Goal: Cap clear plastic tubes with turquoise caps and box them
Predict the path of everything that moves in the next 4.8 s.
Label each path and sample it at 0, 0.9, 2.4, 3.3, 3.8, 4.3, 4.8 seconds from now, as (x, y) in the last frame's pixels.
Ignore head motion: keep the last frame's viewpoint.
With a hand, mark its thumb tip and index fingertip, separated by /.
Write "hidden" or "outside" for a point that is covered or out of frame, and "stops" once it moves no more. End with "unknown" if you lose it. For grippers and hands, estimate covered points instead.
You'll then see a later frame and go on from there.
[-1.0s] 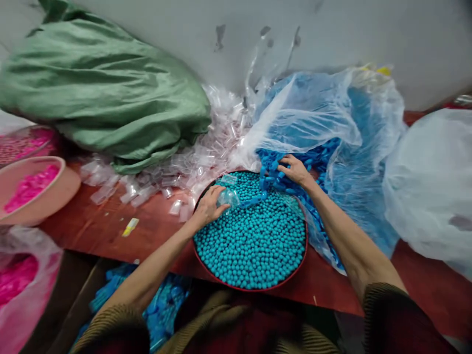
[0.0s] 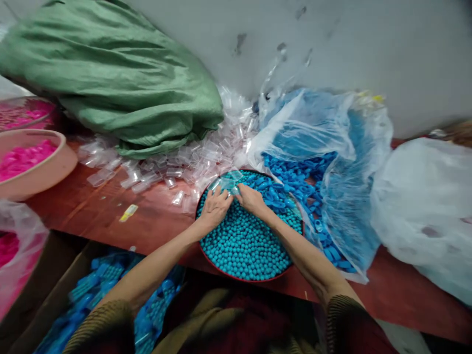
blue plastic cap: hidden hidden (251, 206) (243, 222) (241, 217) (247, 215) (245, 216)
left hand: (230, 199)/(233, 199) (243, 233)/(250, 224) (244, 220)/(242, 214) (241, 224)/(246, 216) (241, 222)/(244, 212) (243, 220)/(242, 212) (246, 222)/(245, 212)
right hand: (237, 193)/(238, 189) (244, 221)/(244, 220) (249, 213)/(244, 208) (248, 228)/(249, 235) (246, 223)/(238, 220) (253, 207)/(252, 205) (247, 216)/(248, 214)

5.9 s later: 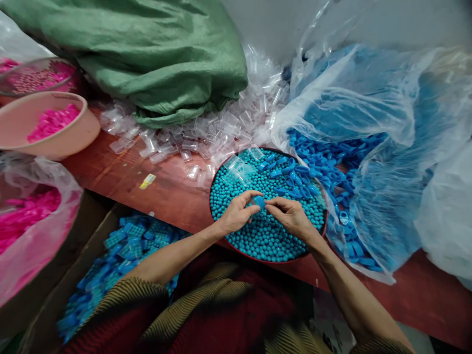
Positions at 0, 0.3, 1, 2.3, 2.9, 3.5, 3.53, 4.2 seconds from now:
clear plastic tube: (254, 206) (255, 204) (255, 208) (176, 192) stops
blue plastic cap: (260, 202) (262, 200) (257, 197) hidden hidden (186, 197) stops
blue plastic cap: hidden hidden hidden (288, 192) (286, 192) (290, 188) (290, 188) (279, 193)
left hand: (259, 207)/(263, 196) (261, 204)/(263, 194) (261, 204)/(263, 194) (250, 178)/(251, 182) (254, 192)/(250, 199) (263, 206)/(265, 199) stops
right hand: (265, 206)/(260, 208) (270, 206)/(265, 199) (245, 215)/(258, 187) (295, 195)/(290, 191) (295, 199)/(287, 195) (291, 197)/(288, 187) (290, 196)/(288, 186) (282, 197)/(281, 194)

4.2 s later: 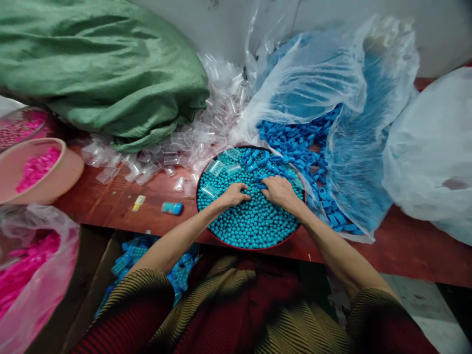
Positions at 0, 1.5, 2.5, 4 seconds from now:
clear plastic tube: (246, 194) (243, 191) (239, 193) (134, 202)
blue plastic cap: (262, 186) (248, 185) (244, 190) (136, 193)
left hand: (250, 198)/(250, 194) (252, 193)/(250, 182) (246, 195)/(245, 181) (218, 199)/(220, 195)
right hand: (265, 189)/(264, 186) (253, 186)/(247, 184) (250, 187)/(245, 176) (256, 194)/(250, 190)

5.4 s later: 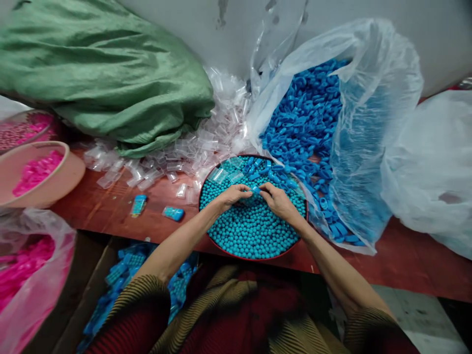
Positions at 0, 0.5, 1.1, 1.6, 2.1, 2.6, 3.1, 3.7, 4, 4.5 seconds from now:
clear plastic tube: (248, 193) (246, 193) (245, 198) (245, 203) (243, 212) (208, 216) (173, 221) stops
blue plastic cap: (256, 191) (251, 189) (251, 196) (246, 194) (242, 201) (212, 208) (182, 214) stops
clear plastic tube: hidden hidden hidden hidden hidden hidden hidden (236, 208) (239, 206) (245, 202)
left hand: (255, 195)/(252, 193) (251, 192)/(250, 183) (248, 199)/(248, 191) (247, 199)/(248, 185) (246, 201)/(247, 197) (197, 187)/(198, 178) (225, 195)/(228, 182) (240, 212)/(240, 211) (248, 206)/(250, 205) (256, 204)/(254, 200)
right hand: (261, 192)/(258, 192) (255, 192)/(256, 196) (259, 194)/(255, 183) (237, 217)/(242, 184) (233, 218)/(238, 191) (239, 189)/(235, 181) (242, 184)/(238, 179) (256, 203)/(255, 198) (257, 199)/(254, 196) (253, 179)/(252, 181)

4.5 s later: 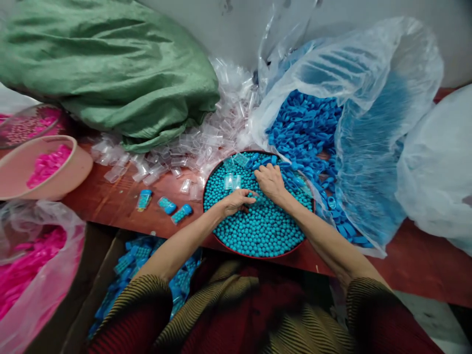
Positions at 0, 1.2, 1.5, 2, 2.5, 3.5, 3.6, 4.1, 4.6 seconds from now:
clear plastic tube: (249, 199) (248, 199) (247, 194) (248, 198) (248, 199) (244, 203) (247, 207) (248, 207) (246, 212)
blue plastic cap: (257, 168) (258, 192) (255, 190) (253, 193) (254, 194) (253, 201) (256, 205) (249, 195) (246, 200)
left hand: (260, 201)/(258, 197) (255, 196)/(255, 194) (253, 194)/(252, 191) (256, 199)/(254, 188) (255, 202)/(254, 186) (255, 205)/(254, 195) (258, 212)/(259, 201) (255, 201)/(254, 188) (255, 203)/(251, 198)
right hand: (258, 176)/(257, 178) (260, 190)/(258, 191) (258, 192)/(253, 189) (257, 193)/(253, 196) (259, 195)/(256, 198) (255, 202)/(259, 189) (257, 209)/(258, 196) (239, 220)/(249, 189) (239, 217)/(244, 196)

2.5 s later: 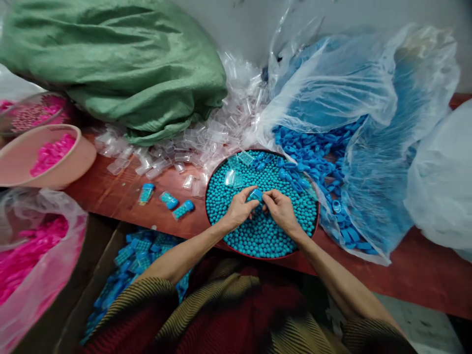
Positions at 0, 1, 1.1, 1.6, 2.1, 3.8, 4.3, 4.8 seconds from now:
clear plastic tube: (251, 200) (248, 203) (251, 207) (251, 207) (249, 212) (176, 209) stops
blue plastic cap: (257, 195) (256, 202) (259, 206) (253, 195) (249, 200) (179, 200) stops
blue plastic cap: hidden hidden hidden hidden hidden (259, 164) (274, 167) (267, 185)
left hand: (258, 202)/(257, 186) (259, 206)/(258, 196) (262, 213)/(262, 202) (259, 202)/(258, 188) (259, 204)/(255, 198) (247, 202)/(244, 200) (267, 192)/(265, 194) (266, 191)/(262, 191)
right hand: (263, 195)/(259, 199) (259, 203)/(263, 189) (260, 210)/(262, 196) (241, 220)/(253, 189) (241, 217)/(247, 195) (263, 158)/(271, 157) (273, 169)/(270, 162) (271, 190)/(264, 185)

